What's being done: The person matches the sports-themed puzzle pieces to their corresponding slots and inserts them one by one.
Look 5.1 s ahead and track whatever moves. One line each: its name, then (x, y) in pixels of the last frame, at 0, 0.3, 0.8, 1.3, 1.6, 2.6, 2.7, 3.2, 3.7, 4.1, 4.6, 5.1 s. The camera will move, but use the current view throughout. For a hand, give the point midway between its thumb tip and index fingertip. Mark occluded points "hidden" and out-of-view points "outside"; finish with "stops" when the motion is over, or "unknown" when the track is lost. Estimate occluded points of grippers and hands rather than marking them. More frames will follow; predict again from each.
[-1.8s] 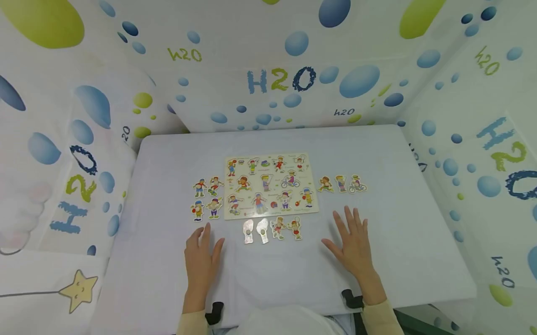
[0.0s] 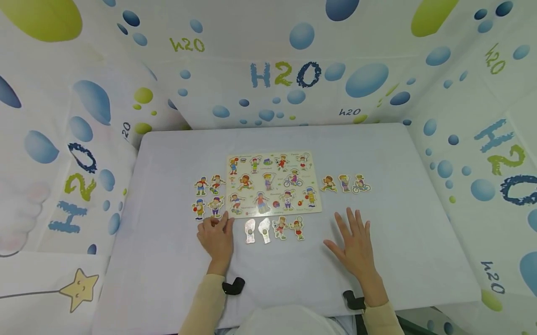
running child puzzle piece: (329, 183) (329, 183) (329, 183) (329, 183) (329, 183) (328, 183) (328, 183) (328, 184) (328, 183) (322, 175) (299, 170) (277, 174)

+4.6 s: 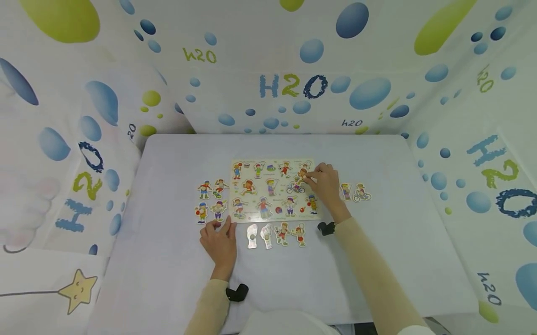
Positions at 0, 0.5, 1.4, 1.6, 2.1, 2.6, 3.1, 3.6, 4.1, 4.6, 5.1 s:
running child puzzle piece: (303, 176) (281, 179) (251, 186) stops
right hand: (298, 176) (276, 180) (246, 185) (245, 187) (244, 187) (243, 188) (246, 186) (283, 180) (324, 181) (341, 187) (341, 189)

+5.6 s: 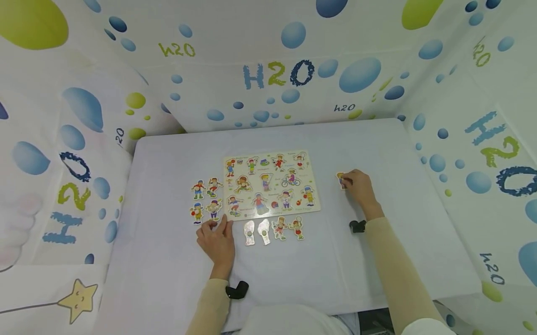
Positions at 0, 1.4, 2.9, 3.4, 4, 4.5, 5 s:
golfing child puzzle piece: (342, 181) (303, 173) (266, 183) stops
right hand: (336, 180) (295, 170) (258, 181) (258, 181) (265, 178) (326, 174) (354, 181)

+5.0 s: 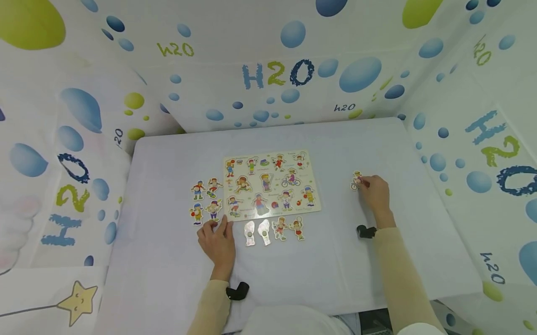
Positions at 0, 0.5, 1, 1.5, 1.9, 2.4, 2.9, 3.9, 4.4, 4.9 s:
cycling child puzzle piece: (358, 181) (358, 181) (358, 180) (358, 180) (359, 181) (358, 179) (333, 171) (292, 178) stops
right hand: (353, 180) (352, 180) (352, 180) (352, 180) (352, 180) (352, 178) (326, 170) (286, 176) (282, 180) (282, 179)

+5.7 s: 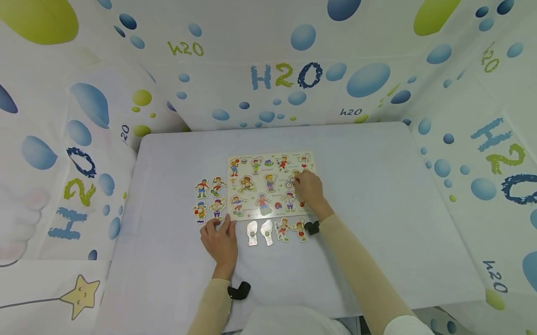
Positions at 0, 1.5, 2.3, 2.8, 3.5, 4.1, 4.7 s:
right hand: (287, 181) (293, 178) (308, 180) (313, 184) (305, 210) (295, 228) (292, 230)

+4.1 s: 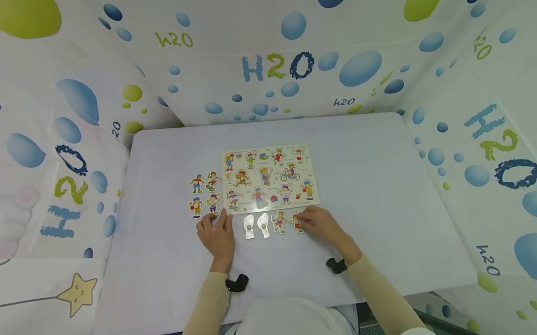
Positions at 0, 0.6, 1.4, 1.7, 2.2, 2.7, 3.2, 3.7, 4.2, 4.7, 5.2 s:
table tennis child puzzle piece: (297, 221) (298, 221) (298, 222) (303, 209) (308, 169) (304, 155) stops
right hand: (291, 221) (288, 223) (289, 222) (294, 209) (299, 168) (296, 153) (293, 152) (292, 154) (291, 155) (294, 155) (295, 162)

